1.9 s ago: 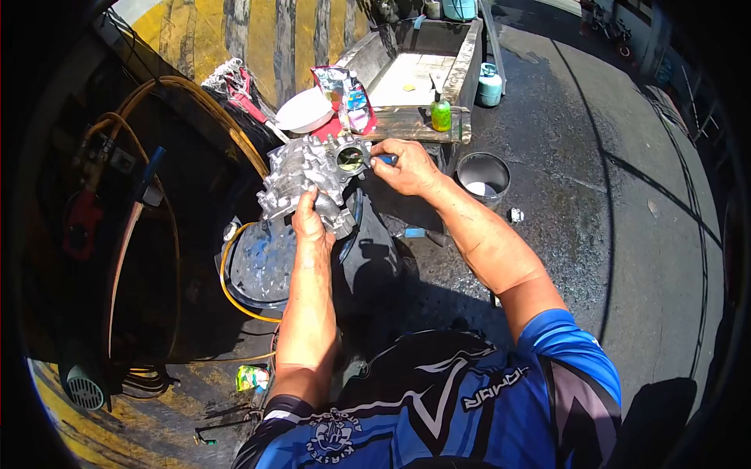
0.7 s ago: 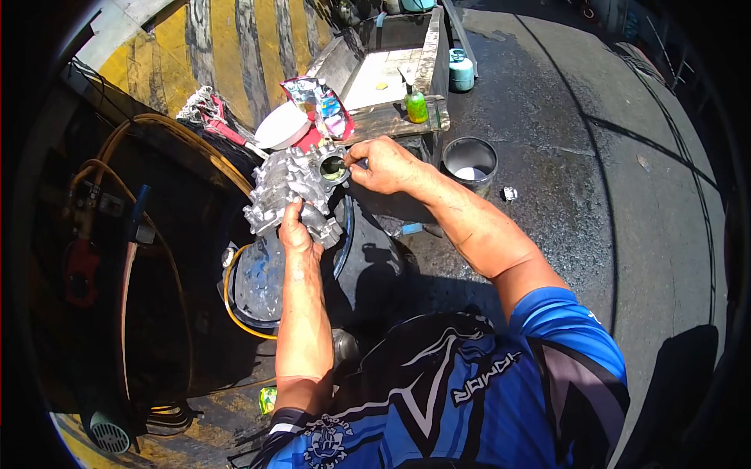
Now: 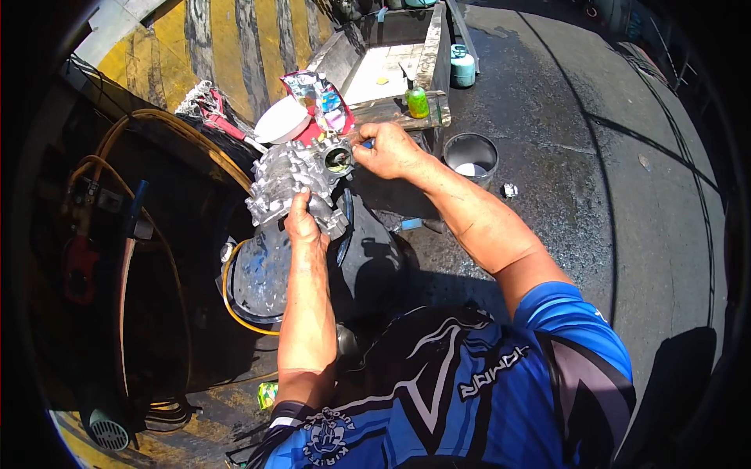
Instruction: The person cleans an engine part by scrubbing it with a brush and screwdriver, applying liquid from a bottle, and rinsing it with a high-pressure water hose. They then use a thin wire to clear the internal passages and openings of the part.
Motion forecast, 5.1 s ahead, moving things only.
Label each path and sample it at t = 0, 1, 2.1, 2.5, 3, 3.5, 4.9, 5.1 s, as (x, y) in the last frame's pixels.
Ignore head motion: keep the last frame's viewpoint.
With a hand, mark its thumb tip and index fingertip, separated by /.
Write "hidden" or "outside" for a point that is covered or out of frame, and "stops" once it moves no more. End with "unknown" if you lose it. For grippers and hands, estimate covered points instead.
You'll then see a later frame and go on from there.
silver aluminum intake manifold: (298, 182) (305, 182) (296, 166) (291, 174) (288, 179) (287, 179) (302, 158) (297, 167)
blue-handled screwdriver with brush tip: (354, 149) (353, 155) (360, 156) (356, 163) (349, 166) (338, 162) (398, 112) (387, 111)
left hand: (306, 188)/(308, 182) (304, 189)/(311, 182) (278, 148)/(294, 143) (275, 155)/(290, 150) (272, 160)/(286, 155) (278, 163)/(290, 158) (284, 190)/(299, 187) (287, 202)/(304, 196)
right hand: (359, 152)/(361, 146) (361, 163)/(361, 156) (398, 188)/(386, 181) (399, 193)/(391, 188) (388, 192)/(382, 188) (356, 183)/(354, 177) (416, 122)/(409, 115) (415, 125)/(408, 117)

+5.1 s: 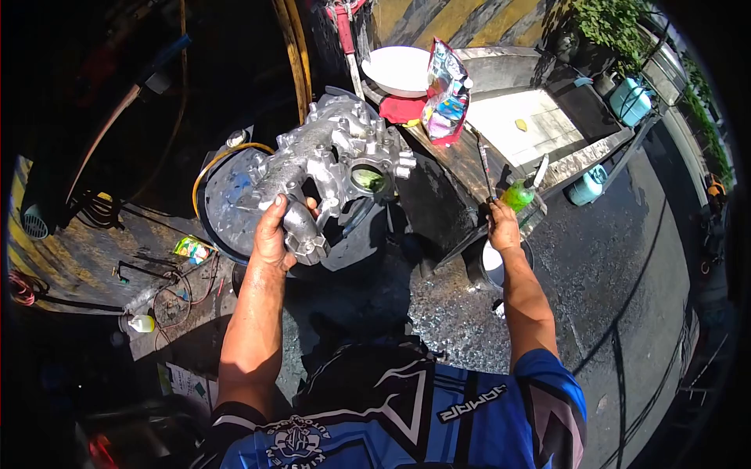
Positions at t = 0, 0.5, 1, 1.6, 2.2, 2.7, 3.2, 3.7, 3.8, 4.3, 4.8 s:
silver aluminum intake manifold: (326, 164) (315, 164) (308, 183) (299, 184) (301, 185) (300, 193) (307, 187) (339, 168) (343, 170) (340, 169) (322, 182)
blue-handled screwdriver with brush tip: (487, 174) (489, 182) (489, 182) (489, 182) (489, 182) (489, 182) (489, 182) (489, 182) (489, 182) (488, 174) (501, 278)
green spray bottle: (519, 193) (519, 188) (403, 303) (371, 291) (385, 285) (368, 274) (395, 272) (531, 198) (528, 199) stops
left hand: (276, 197)/(305, 198) (279, 213)/(303, 208) (292, 230)/(310, 224) (307, 234)/(310, 212) (310, 236)/(311, 212) (306, 219)/(315, 212) (304, 202)/(317, 188) (288, 227)/(307, 218) (288, 226)/(311, 219) (289, 228)/(311, 220) (307, 224)/(326, 222)
right hand: (489, 217)/(493, 204) (520, 166)/(526, 154) (386, 286)/(386, 248) (352, 263)/(365, 247) (364, 251)/(382, 234) (355, 242)/(369, 223) (383, 243)/(406, 217) (545, 173)/(570, 173) (538, 177)/(562, 179) (497, 221)/(493, 201) (494, 310)/(506, 296)

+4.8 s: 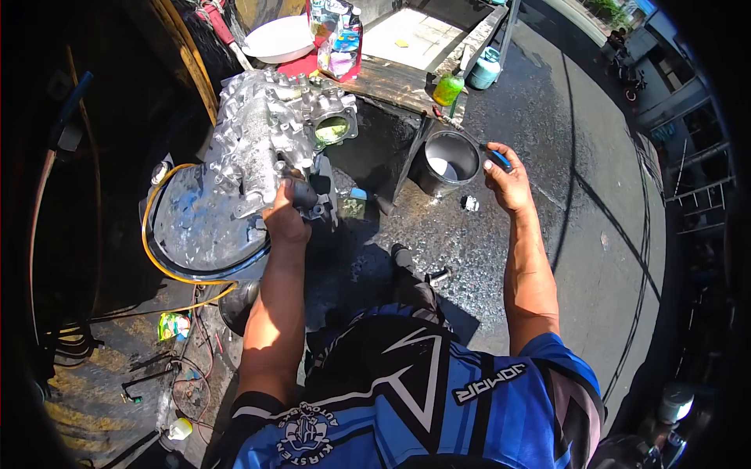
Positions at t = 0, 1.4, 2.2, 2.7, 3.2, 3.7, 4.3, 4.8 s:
silver aluminum intake manifold: (276, 135) (285, 131) (277, 132) (278, 133) (284, 132) (263, 142) (204, 233) (200, 229)
blue-handled screwdriver with brush tip: (472, 140) (426, 170) (419, 172) (421, 159) (415, 172) (396, 172) (335, 219) (319, 228)
left hand: (281, 179)/(295, 172) (334, 169)/(326, 169) (341, 160)/(322, 155) (342, 166)/(333, 166) (346, 162)/(341, 163) (319, 185)/(304, 171) (268, 261)/(254, 249) (283, 261)/(263, 247)
right hand: (485, 162)/(486, 149) (472, 194)/(464, 185) (445, 200)/(447, 184) (461, 180)/(454, 169) (439, 206)/(440, 188) (420, 204)/(422, 187) (376, 264)/(368, 244) (347, 275)/(341, 255)

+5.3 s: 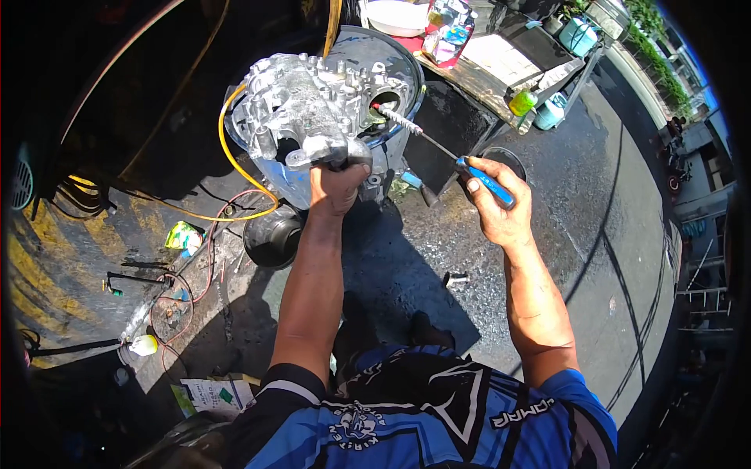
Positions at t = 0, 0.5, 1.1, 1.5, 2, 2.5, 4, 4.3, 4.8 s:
silver aluminum intake manifold: (315, 114) (377, 315) (357, 307) (364, 273) (366, 275) (365, 279) stops
blue-handled screwdriver with brush tip: (444, 149) (493, 282) (409, 300) (407, 272) (405, 271) (401, 268) (390, 273) (384, 273) (383, 274)
left hand: (363, 166)/(354, 147) (430, 348)/(392, 320) (372, 314)/(365, 308) (376, 283)/(375, 280) (390, 284)/(385, 280) (386, 284)/(380, 281) (358, 274)/(360, 271) stops
right hand: (470, 183)/(471, 167) (532, 308)/(529, 289) (425, 311)/(423, 304) (417, 278)/(416, 273) (409, 267)/(409, 266) (405, 265)/(404, 265) (391, 277)/(389, 274) stops

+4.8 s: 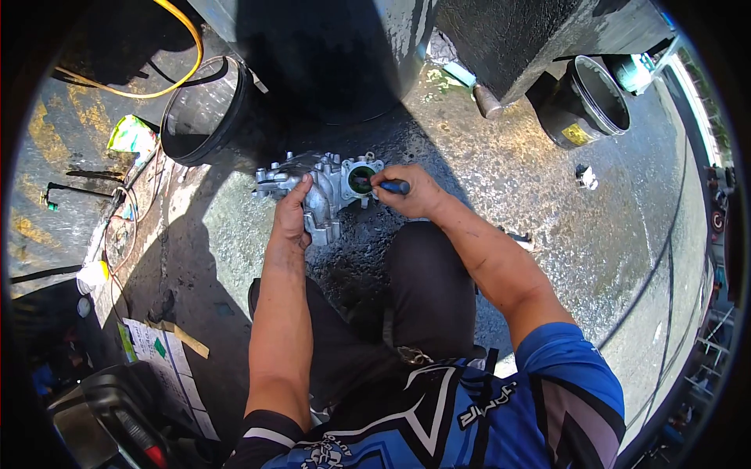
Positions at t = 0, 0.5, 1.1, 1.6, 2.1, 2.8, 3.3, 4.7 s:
blue-handled screwdriver with brush tip: (378, 183) (382, 187) (373, 194) (373, 199) (374, 201) (371, 200) (389, 202) (388, 195)
left hand: (307, 174)/(322, 176) (305, 181)/(319, 180) (303, 167)/(320, 172) (297, 173)/(314, 175) (304, 163)/(321, 168) (304, 156)/(320, 163) (310, 165)/(323, 172) (306, 190)/(321, 185)
right hand: (382, 191)/(382, 184) (378, 200)/(377, 191) (376, 209)/(371, 201) (380, 215)/(376, 208) (387, 227)/(381, 218) (371, 201)/(364, 197) (414, 228)/(398, 213) (406, 208)/(402, 201)

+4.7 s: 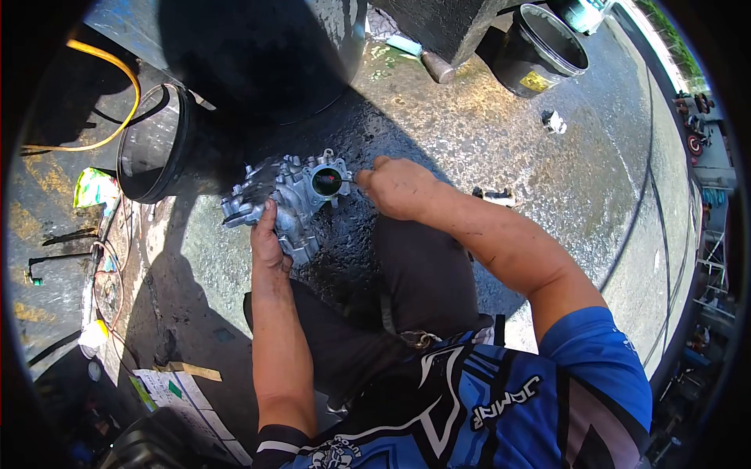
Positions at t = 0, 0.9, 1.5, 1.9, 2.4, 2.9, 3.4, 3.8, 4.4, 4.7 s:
silver aluminum intake manifold: (286, 202) (305, 195) (312, 187) (313, 181) (315, 182) (316, 183) (316, 180) (322, 180) (320, 181) (317, 184)
blue-handled screwdriver with brush tip: (352, 182) (364, 171) (367, 154) (374, 149) (387, 145) (379, 147) (375, 157) (379, 155) (385, 152) (374, 156)
left hand: (267, 198)/(282, 188) (310, 197)/(306, 189) (322, 189)/(313, 180) (321, 178)/(323, 171) (318, 185)/(317, 178) (317, 195)/(314, 188) (320, 189)/(320, 184) (313, 189)/(324, 185) (316, 188)/(324, 185) (321, 190)/(323, 185)
right hand: (373, 191)/(367, 185) (389, 173)/(386, 169) (384, 159)/(382, 158) (378, 150)/(376, 143) (392, 144)/(395, 141) (385, 144)/(385, 144) (380, 163)/(379, 156) (382, 157)/(380, 152) (391, 149)/(389, 149) (378, 153)/(377, 152)

